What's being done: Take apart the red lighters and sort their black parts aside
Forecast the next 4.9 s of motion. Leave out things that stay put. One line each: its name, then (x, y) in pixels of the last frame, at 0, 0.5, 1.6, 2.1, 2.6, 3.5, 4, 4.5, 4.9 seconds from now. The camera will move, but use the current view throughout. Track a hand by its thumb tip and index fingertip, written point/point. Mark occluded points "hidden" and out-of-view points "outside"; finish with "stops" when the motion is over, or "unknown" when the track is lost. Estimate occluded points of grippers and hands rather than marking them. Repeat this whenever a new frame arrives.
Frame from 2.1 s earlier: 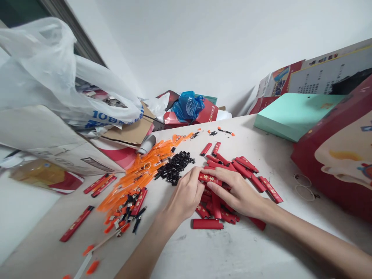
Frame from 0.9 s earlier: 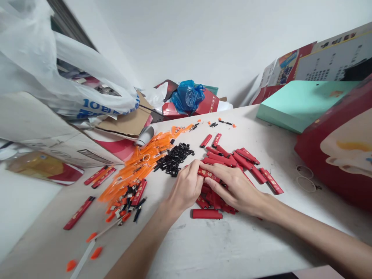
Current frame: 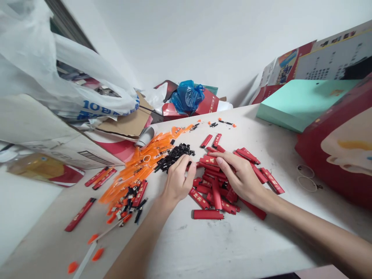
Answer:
red lighter with gold print: (217, 140) (217, 140) (217, 140) (220, 137) (213, 167) (214, 164) (217, 165) (214, 172) (215, 178)
left hand: (193, 164)/(192, 172) (172, 152)/(172, 155) (182, 158)/(181, 159) (192, 162)/(191, 157) (208, 170)/(209, 163) (210, 172)/(208, 160) (208, 173)/(206, 166) (205, 178)/(212, 175) (204, 178)/(209, 183)
right hand: (219, 161)/(209, 157) (224, 151)/(223, 157) (225, 140)/(215, 140) (225, 144)/(222, 141) (219, 171)/(213, 166) (224, 155)/(219, 161) (218, 166)/(214, 165) (214, 175)/(211, 171) (213, 184)/(207, 178)

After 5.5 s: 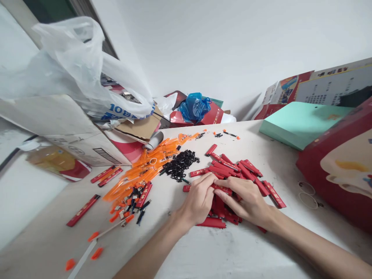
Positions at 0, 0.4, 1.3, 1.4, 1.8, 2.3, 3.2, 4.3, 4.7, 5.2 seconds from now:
red lighter with black top: hidden hidden (233, 168) (233, 167) (230, 168) (217, 176) stops
left hand: (210, 186)/(217, 193) (210, 186)/(215, 194) (177, 159)/(181, 158) (177, 160)/(182, 159) (182, 157)/(184, 154) (215, 183)/(216, 174) (210, 179)/(219, 174) (214, 181)/(220, 174) (214, 181)/(221, 174) (214, 181)/(223, 174)
right hand: (220, 194)/(214, 188) (222, 192)/(214, 188) (229, 170)/(224, 163) (229, 169)/(225, 164) (228, 172)/(227, 169) (221, 185)/(220, 178) (222, 186)/(222, 175) (225, 184)/(222, 178) (226, 184)/(219, 180) (225, 184)/(220, 181)

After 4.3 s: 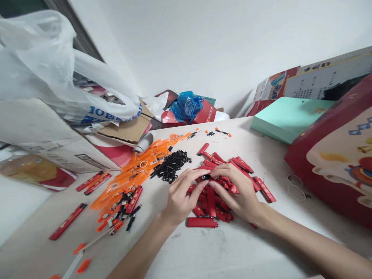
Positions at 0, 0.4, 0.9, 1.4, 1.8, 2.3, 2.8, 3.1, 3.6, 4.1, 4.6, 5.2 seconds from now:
left hand: (204, 182)/(208, 175) (203, 182)/(209, 175) (204, 182)/(212, 175) (204, 182)/(212, 176) (204, 182)/(212, 176) (203, 183)/(212, 176) (203, 182)/(212, 175) (202, 182)/(212, 175) (203, 184)/(215, 177) (206, 184)/(216, 178) (206, 185)/(216, 179) (207, 183)/(210, 175)
right hand: (214, 184)/(210, 179) (215, 184)/(207, 181) (214, 185)/(209, 182) (214, 186)/(210, 182) (215, 186)/(210, 182) (215, 185)/(209, 181) (216, 185)/(211, 183) (215, 187)/(210, 183) (217, 186)/(211, 184) (216, 186)/(213, 187) (217, 187)/(214, 186) (217, 177)/(213, 174)

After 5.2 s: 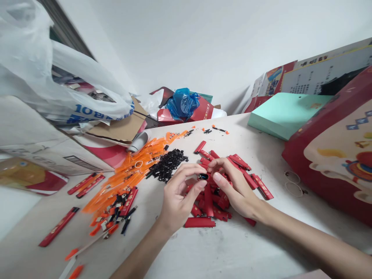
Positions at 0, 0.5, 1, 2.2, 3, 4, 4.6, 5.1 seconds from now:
left hand: (203, 183)/(207, 175) (205, 186)/(210, 178) (203, 182)/(207, 173) (197, 177)/(193, 170) (203, 182)/(197, 176) (206, 191)/(214, 191) (207, 191)/(211, 193) (211, 194)/(209, 194)
right hand: (214, 177)/(209, 174) (213, 181)/(209, 189) (212, 179)/(211, 187) (230, 158)/(234, 163) (223, 164)/(225, 170) (214, 196)/(219, 200) (217, 201)/(217, 202) (218, 203)/(217, 205)

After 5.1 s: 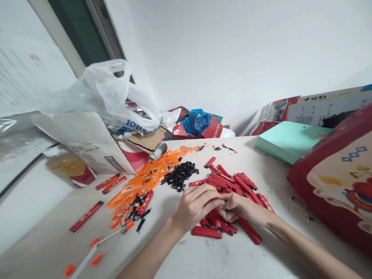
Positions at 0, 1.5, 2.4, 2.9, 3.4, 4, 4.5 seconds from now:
plain red lighter: (210, 162) (210, 162) (223, 153) (216, 164) (218, 159) (230, 160) (223, 188)
left hand: (221, 201)/(220, 201) (202, 180)/(204, 176) (208, 186)/(211, 186) (207, 185)/(210, 187) (207, 185)/(210, 187) (208, 186)/(211, 188) (216, 188)/(216, 177)
right hand: (227, 211)/(225, 213) (226, 165)/(220, 164) (225, 157)/(224, 156) (210, 169)/(217, 167) (211, 163)/(223, 167) (226, 162)/(233, 169) (225, 182)/(224, 193)

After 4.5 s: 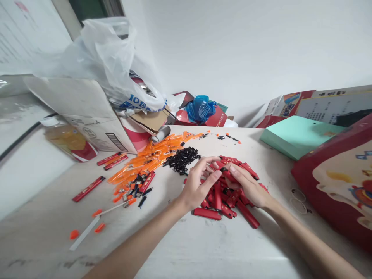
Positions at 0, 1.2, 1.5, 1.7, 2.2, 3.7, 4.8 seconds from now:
plain red lighter: (227, 174) (220, 176) (221, 175) (222, 176) (222, 178) (218, 185) (219, 183)
left hand: (221, 173)/(221, 163) (221, 168)/(224, 170) (223, 171)/(221, 166) (225, 175)/(221, 168) (226, 179)/(225, 174) (224, 185)/(229, 179) (226, 183)/(230, 177)
right hand: (230, 168)/(226, 179) (226, 180)/(222, 168) (227, 181)/(219, 171) (226, 184)/(219, 176) (230, 187)/(222, 182) (226, 191)/(222, 193) (226, 189)/(220, 189)

